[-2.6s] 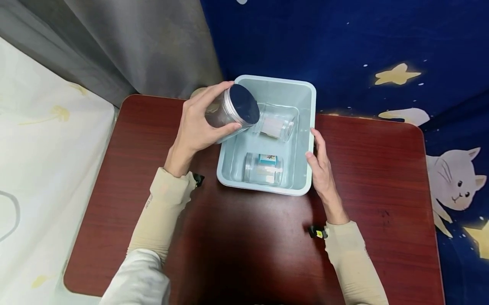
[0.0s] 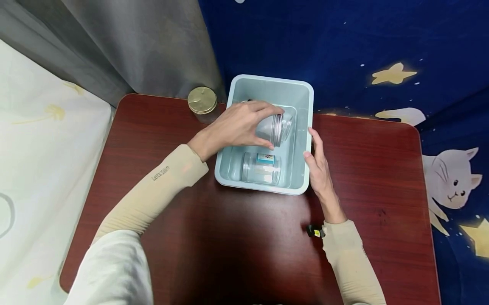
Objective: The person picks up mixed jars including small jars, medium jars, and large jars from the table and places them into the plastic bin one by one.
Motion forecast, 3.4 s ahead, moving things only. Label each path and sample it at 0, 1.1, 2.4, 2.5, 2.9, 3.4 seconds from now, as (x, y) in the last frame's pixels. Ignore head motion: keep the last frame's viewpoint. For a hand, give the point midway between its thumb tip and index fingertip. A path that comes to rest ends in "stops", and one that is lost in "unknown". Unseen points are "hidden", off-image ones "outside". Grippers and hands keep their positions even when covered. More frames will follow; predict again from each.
clear jar with silver lid: (263, 130) (264, 139) stops
left hand: (275, 131) (276, 140) (276, 141) (276, 140) (275, 134) (269, 124)

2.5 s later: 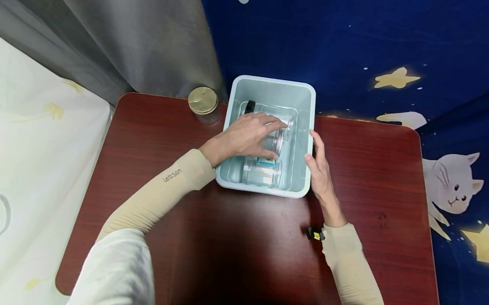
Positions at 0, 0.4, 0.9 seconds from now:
left hand: (278, 142) (277, 137) (270, 126)

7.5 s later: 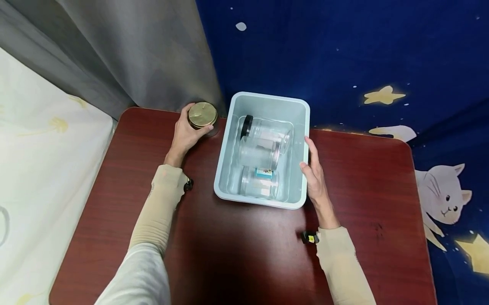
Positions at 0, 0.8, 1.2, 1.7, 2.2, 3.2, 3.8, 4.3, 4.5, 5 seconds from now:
clear jar with gold lid: (204, 119) (205, 120) (202, 119) (198, 117) (199, 114) (196, 106) (198, 105) (202, 103) (205, 103) (213, 100)
left hand: (198, 114) (199, 114) (197, 113) (195, 109) (195, 104) (193, 97) (195, 95) (200, 93) (202, 93) (212, 94)

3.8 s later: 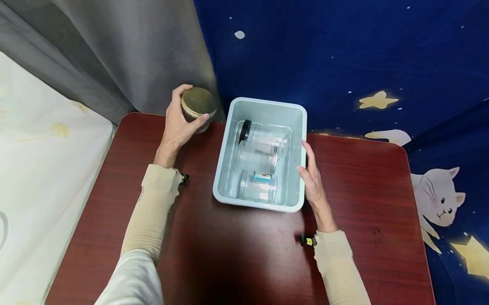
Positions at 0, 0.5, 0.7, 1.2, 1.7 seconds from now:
clear jar with gold lid: (198, 109) (202, 108) (204, 107) (213, 105) (221, 104)
left hand: (194, 100) (200, 98) (202, 98) (212, 99) (223, 98)

